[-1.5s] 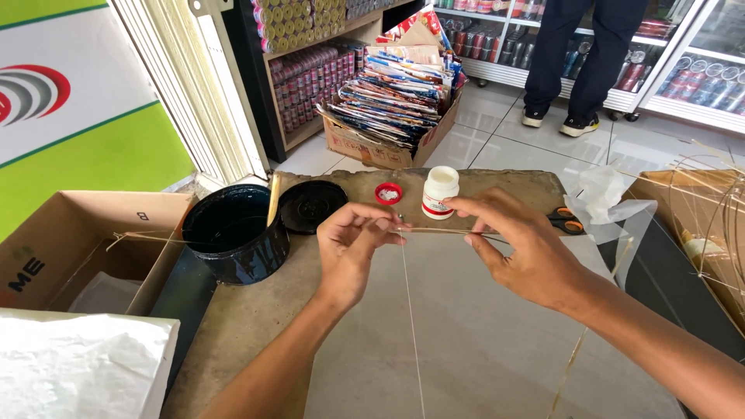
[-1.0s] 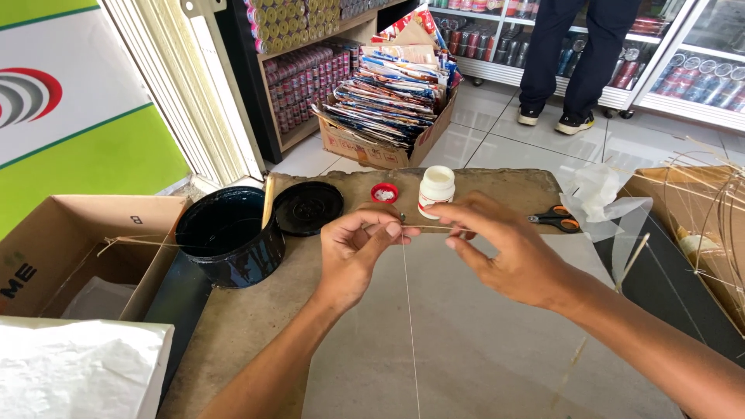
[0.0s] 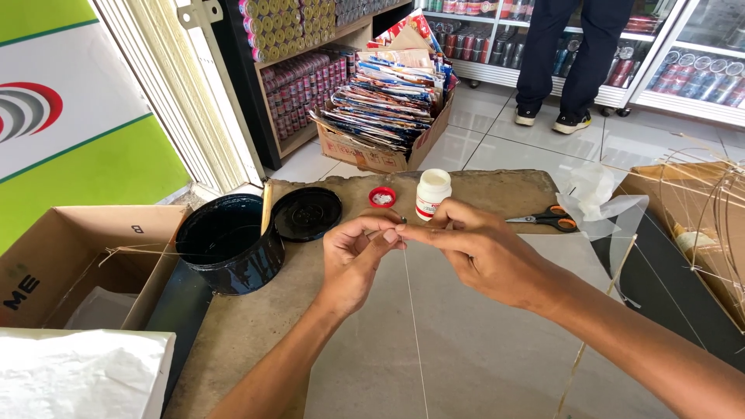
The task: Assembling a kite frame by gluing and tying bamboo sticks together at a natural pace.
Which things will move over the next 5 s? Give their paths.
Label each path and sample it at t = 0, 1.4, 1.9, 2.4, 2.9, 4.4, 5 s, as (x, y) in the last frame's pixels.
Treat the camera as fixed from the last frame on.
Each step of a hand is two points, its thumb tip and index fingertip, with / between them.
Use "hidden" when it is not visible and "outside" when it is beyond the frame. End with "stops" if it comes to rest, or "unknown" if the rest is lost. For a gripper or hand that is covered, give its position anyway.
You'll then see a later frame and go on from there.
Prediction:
bamboo kite frame with string: (585, 340) (589, 341) (587, 336) (576, 320) (530, 320) (498, 316) (482, 307)
left hand: (394, 233)/(398, 229) (394, 231)/(394, 234) (391, 231)/(391, 234) (381, 229)/(380, 234) (347, 215)/(347, 221) (422, 265)/(403, 229) (443, 258)/(436, 224)
right hand: (444, 231)/(400, 232) (448, 239)/(416, 229) (452, 239)/(418, 226) (502, 230)/(499, 209) (509, 234)/(492, 206) (460, 227)/(441, 192) (440, 216)/(411, 166)

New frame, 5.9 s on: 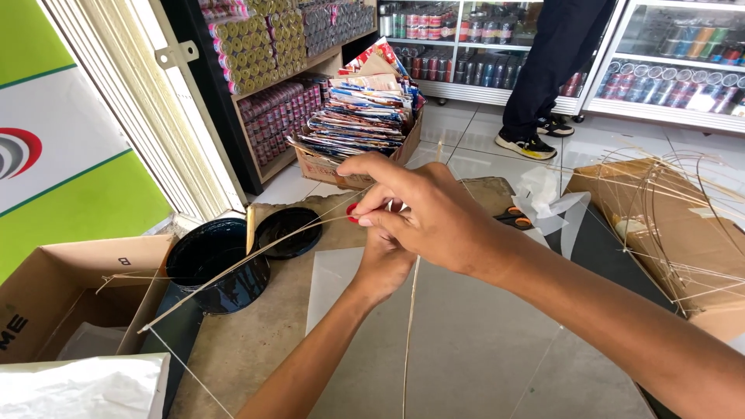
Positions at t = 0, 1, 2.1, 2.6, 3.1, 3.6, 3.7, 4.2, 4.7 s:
bamboo kite frame with string: (414, 291) (479, 240) (445, 297) (443, 295) (454, 300) (448, 304) (451, 302) (476, 306) (455, 302)
left hand: (432, 229)/(432, 210) (415, 191)/(415, 185) (412, 233)/(424, 234) (412, 236)/(420, 239) (420, 245)/(430, 245) (417, 246)/(424, 246) (416, 246)/(424, 246) (403, 268)/(407, 270) (382, 271)/(390, 272)
right hand: (361, 222)/(334, 174) (425, 132)/(453, 56) (503, 239)/(518, 185) (540, 221)/(536, 178) (527, 226)/(514, 184) (501, 243)/(478, 207) (502, 237)/(480, 202) (469, 227)/(446, 203) (459, 271)/(444, 231)

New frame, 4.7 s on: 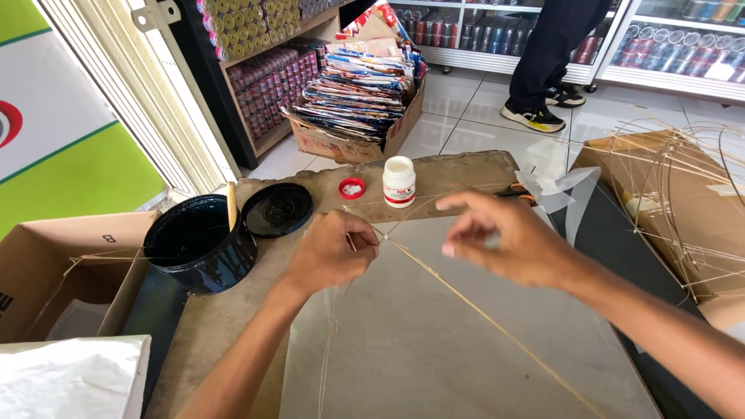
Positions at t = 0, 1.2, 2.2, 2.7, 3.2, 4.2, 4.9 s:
bamboo kite frame with string: (445, 285) (437, 287) (429, 296) (431, 300) (442, 306) (440, 309) (447, 311)
left hand: (368, 252)/(377, 252) (358, 260)/(366, 266) (363, 271)/(360, 279) (366, 269)/(364, 280) (384, 275)/(378, 285) (376, 265)/(384, 269) (382, 265)/(392, 271)
right hand: (449, 253)/(435, 209) (441, 298)/(434, 261) (434, 308)/(433, 273) (436, 311)/(432, 277) (447, 317)/(445, 283) (448, 321)/(446, 287) (453, 322)/(452, 286)

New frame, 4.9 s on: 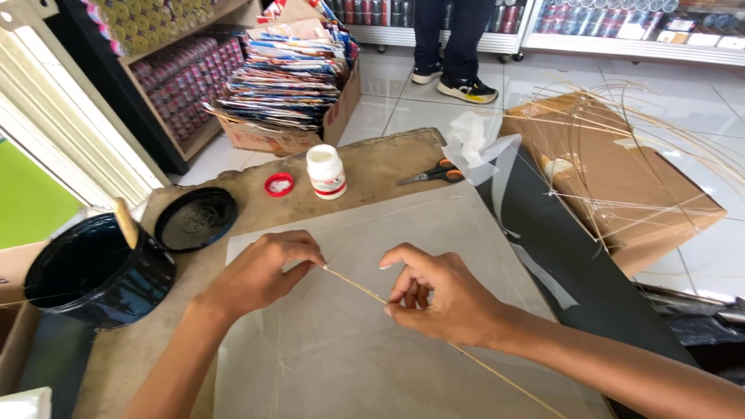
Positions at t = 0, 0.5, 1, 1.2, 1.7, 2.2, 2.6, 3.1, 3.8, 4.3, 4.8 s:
bamboo kite frame with string: (382, 301) (386, 306) (392, 305) (389, 300) (394, 304) (396, 309) (399, 316) (401, 320) stops
left hand: (312, 264)/(324, 268) (310, 269)/(327, 272) (312, 268)/(326, 271) (307, 266)/(322, 269) (308, 268)/(328, 271) (311, 269)/(332, 273) (313, 273)/(329, 278) (316, 277)/(332, 280) stops
right hand: (386, 312)/(381, 276) (396, 312)/(380, 272) (401, 320)/(386, 277) (420, 326)/(400, 284) (442, 334)/(418, 300) (439, 339)/(414, 302) (439, 343)/(420, 314) stops

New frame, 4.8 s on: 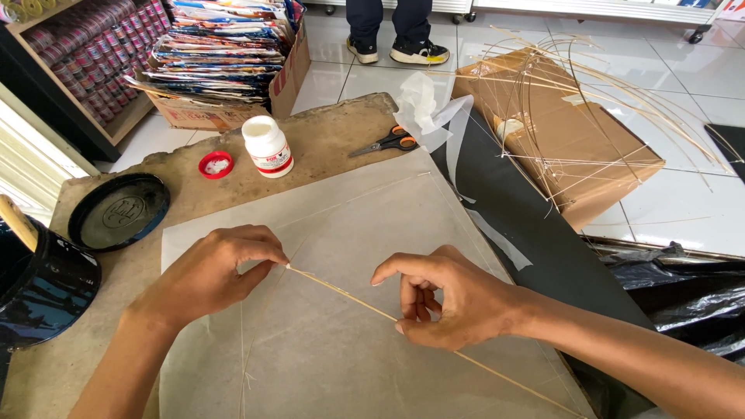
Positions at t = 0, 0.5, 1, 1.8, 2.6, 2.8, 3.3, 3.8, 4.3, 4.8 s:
left hand: (270, 263)/(288, 269) (272, 262)/(289, 268) (274, 262)/(289, 267) (271, 266)/(293, 265) (272, 268)/(287, 271) (274, 269)/(287, 272) (276, 271)/(286, 275) (293, 274)/(295, 267) (287, 275)/(299, 267) (286, 277)/(298, 270)

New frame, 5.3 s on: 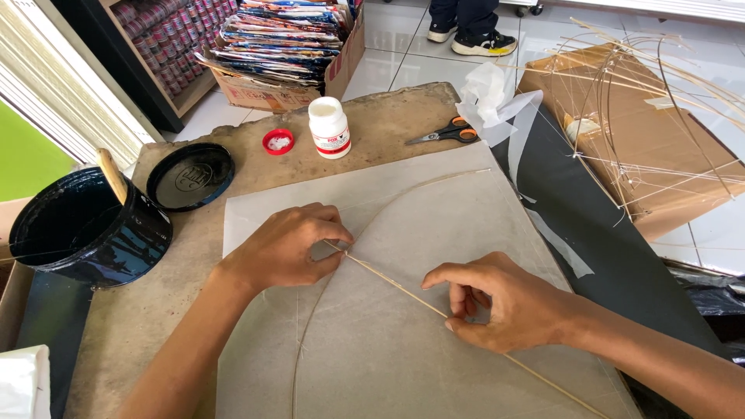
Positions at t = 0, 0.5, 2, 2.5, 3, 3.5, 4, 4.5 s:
left hand: (340, 256)/(349, 252) (340, 255)/(349, 250) (352, 286)/(380, 284) (361, 297)/(389, 294) (369, 305)/(402, 302) (376, 313)/(413, 307) (386, 323)/(421, 314) (400, 333)/(413, 329)
right hand: (451, 323)/(421, 295) (451, 322)/(420, 299) (455, 324)/(411, 283) (456, 325)/(408, 284) (454, 326)/(414, 284) (455, 325)/(415, 280) (455, 325)/(422, 280) (499, 361)/(464, 330)

